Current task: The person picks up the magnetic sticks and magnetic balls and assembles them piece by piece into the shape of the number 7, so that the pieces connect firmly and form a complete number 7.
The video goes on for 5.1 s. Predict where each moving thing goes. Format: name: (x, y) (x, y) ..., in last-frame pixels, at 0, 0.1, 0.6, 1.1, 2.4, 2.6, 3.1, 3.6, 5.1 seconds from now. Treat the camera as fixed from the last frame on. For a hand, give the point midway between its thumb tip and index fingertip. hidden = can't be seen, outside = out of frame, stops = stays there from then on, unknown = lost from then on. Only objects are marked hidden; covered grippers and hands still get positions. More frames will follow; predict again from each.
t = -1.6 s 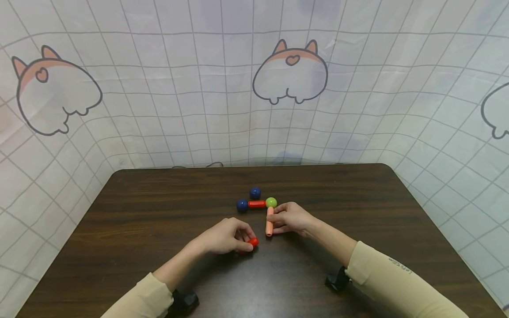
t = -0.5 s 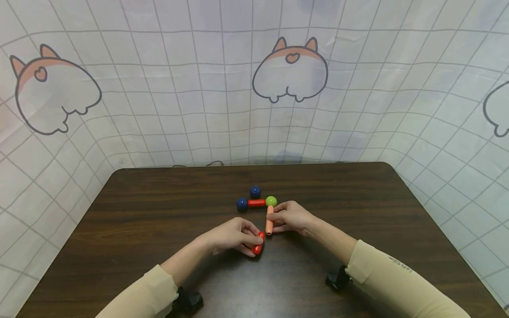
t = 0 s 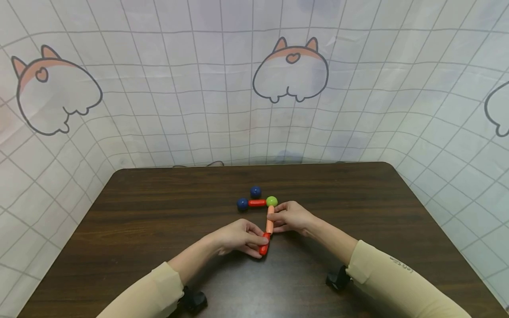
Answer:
left hand: (266, 239) (266, 239) (267, 237) (262, 231) (252, 191) (251, 187) (250, 185) (252, 187) (255, 186)

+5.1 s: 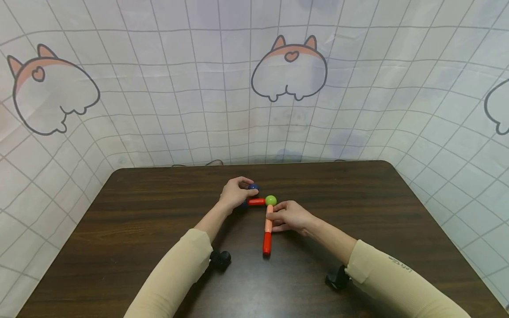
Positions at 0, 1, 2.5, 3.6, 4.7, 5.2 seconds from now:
dark blue magnetic ball: (253, 189) (243, 184) (246, 202) (248, 218) (250, 235) (250, 247)
left hand: (254, 185) (245, 180) (249, 199) (251, 213) (254, 231) (254, 241)

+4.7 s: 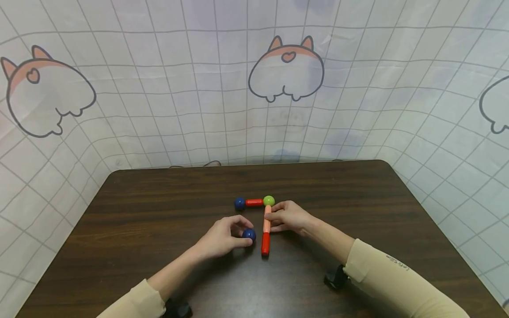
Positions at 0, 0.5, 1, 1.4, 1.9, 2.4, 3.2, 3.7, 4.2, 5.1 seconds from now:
dark blue magnetic ball: (249, 236) (249, 248) (253, 258) (257, 262) (260, 261) (261, 261) (263, 261) stops
left hand: (252, 231) (252, 242) (255, 251) (258, 255) (262, 255) (263, 254) (266, 254) (266, 255) (267, 255) (263, 251)
right hand: (266, 211) (266, 211) (266, 211) (266, 211) (266, 212) (266, 212) (267, 213) (274, 212) (277, 212) (281, 210)

